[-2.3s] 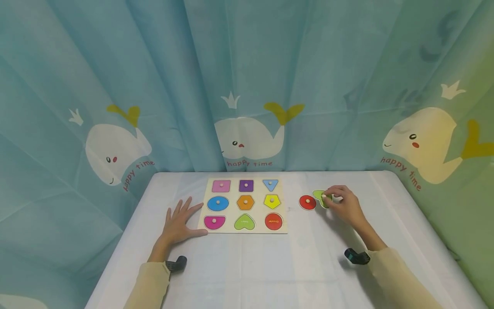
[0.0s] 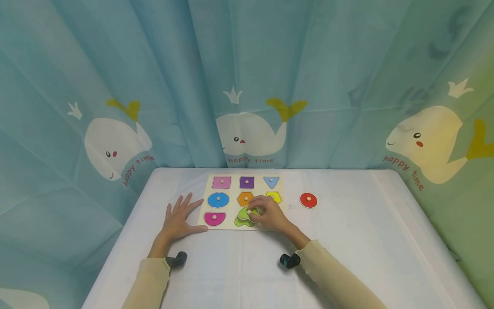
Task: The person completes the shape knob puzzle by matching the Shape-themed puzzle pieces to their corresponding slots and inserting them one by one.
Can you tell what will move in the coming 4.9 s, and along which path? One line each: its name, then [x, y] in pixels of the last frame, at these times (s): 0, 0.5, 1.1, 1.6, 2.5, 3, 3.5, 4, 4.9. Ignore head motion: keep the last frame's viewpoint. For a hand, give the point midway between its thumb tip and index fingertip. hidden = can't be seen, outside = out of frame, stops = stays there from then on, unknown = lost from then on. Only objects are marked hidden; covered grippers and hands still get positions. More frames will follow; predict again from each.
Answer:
right hand: [248, 214] [245, 219] [244, 221] [243, 220] [275, 198] [301, 194] [308, 200] stops

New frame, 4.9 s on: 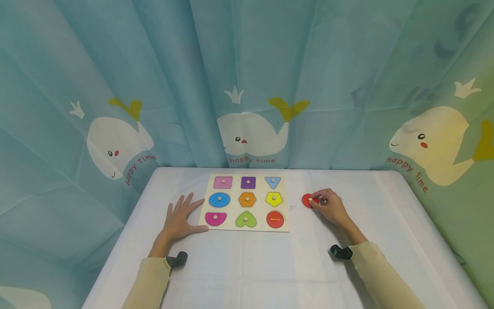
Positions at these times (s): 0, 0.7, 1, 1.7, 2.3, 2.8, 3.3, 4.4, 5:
red circle puzzle piece: [310, 201] [311, 201] [310, 201] [297, 201] [282, 210] [276, 217] stops
right hand: [311, 201] [311, 201] [311, 201] [298, 202] [283, 211] [278, 218] stops

